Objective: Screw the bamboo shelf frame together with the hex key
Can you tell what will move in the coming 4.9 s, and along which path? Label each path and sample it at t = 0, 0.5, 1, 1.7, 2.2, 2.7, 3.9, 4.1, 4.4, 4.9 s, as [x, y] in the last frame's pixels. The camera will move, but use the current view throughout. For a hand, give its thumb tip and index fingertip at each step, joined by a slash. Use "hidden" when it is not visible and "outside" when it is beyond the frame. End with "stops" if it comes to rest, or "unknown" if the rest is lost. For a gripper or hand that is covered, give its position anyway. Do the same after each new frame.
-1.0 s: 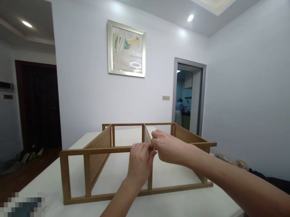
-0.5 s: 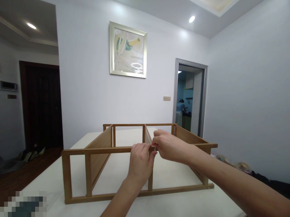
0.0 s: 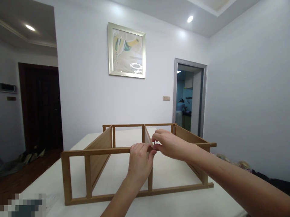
bamboo shelf frame: [144, 156] [145, 156] [145, 156] [145, 155] [143, 153] [135, 151] [131, 148] [130, 149] [127, 149] [126, 149]
small metal hex key: [154, 145] [156, 147] [156, 148] [155, 145] [145, 146] [172, 144] [180, 161] [177, 158] [175, 157] [175, 155]
left hand: [153, 149]/[153, 148] [153, 150]/[153, 148] [153, 150]/[153, 147] [151, 149]/[151, 147] [140, 147]/[145, 146] [127, 139]/[127, 144] [179, 164]/[175, 152] [177, 161]/[175, 153] [176, 159]/[175, 153] [176, 158]/[175, 153]
right hand: [155, 144]/[153, 145] [156, 145]/[161, 147] [159, 146]/[162, 148] [155, 146]/[154, 147] [149, 143]/[150, 146] [181, 145]/[176, 148] [192, 165]/[184, 162] [187, 161]/[180, 161] [186, 160]/[178, 159] [185, 157]/[179, 162]

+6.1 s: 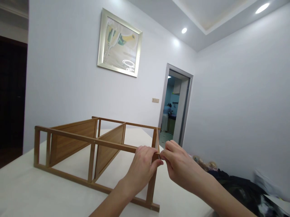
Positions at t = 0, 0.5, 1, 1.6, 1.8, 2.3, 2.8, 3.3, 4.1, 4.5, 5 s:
small metal hex key: [159, 157] [160, 156] [161, 156] [161, 157] [161, 157] [160, 156] [159, 194] [154, 195] [150, 200] stops
left hand: [161, 159]/[160, 156] [160, 157]/[160, 157] [160, 158]/[160, 155] [159, 156]/[159, 154] [159, 157]/[159, 154] [154, 158]/[158, 153] [145, 168]/[151, 160] [147, 198]/[146, 193] [147, 202]/[146, 196] stops
right hand: [169, 156]/[164, 164] [167, 153]/[165, 163] [166, 153]/[161, 158] [169, 158]/[162, 158] [170, 157]/[161, 158] [167, 154]/[161, 159] [168, 189]/[162, 193] [162, 195]/[157, 199] [159, 202]/[151, 202] [157, 200]/[152, 199] [157, 199]/[153, 201]

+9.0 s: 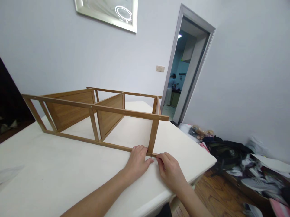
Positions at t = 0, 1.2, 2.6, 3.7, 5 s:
left hand: [151, 158]/[149, 155] [151, 158]/[149, 154] [151, 159]/[149, 154] [151, 158]/[149, 154] [146, 149]/[149, 146]
right hand: [159, 158]/[157, 161] [162, 160]/[157, 164] [158, 157]/[154, 160] [158, 155]/[154, 158] [157, 152]/[156, 157]

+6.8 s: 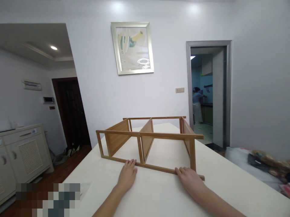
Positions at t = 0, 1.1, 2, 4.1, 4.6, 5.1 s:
bamboo shelf frame: [144, 142] [154, 141] [152, 137] [150, 133] [152, 134] [153, 134]
left hand: [135, 168]/[136, 160] [144, 158]/[146, 157] [127, 164]/[130, 167] [170, 174]/[169, 176] [146, 155]/[144, 152] [142, 147]/[141, 143]
right hand: [184, 174]/[176, 170] [195, 153]/[191, 148] [169, 154]/[170, 143] [179, 178]/[177, 168] unknown

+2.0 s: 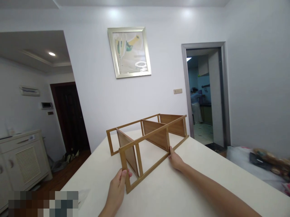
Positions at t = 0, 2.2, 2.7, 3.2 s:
left hand: [126, 169]/[129, 172] [170, 178]/[169, 180] [145, 158]/[144, 156] [141, 150]/[140, 146]
right hand: [169, 156]/[169, 145] [179, 181]/[177, 170] unknown

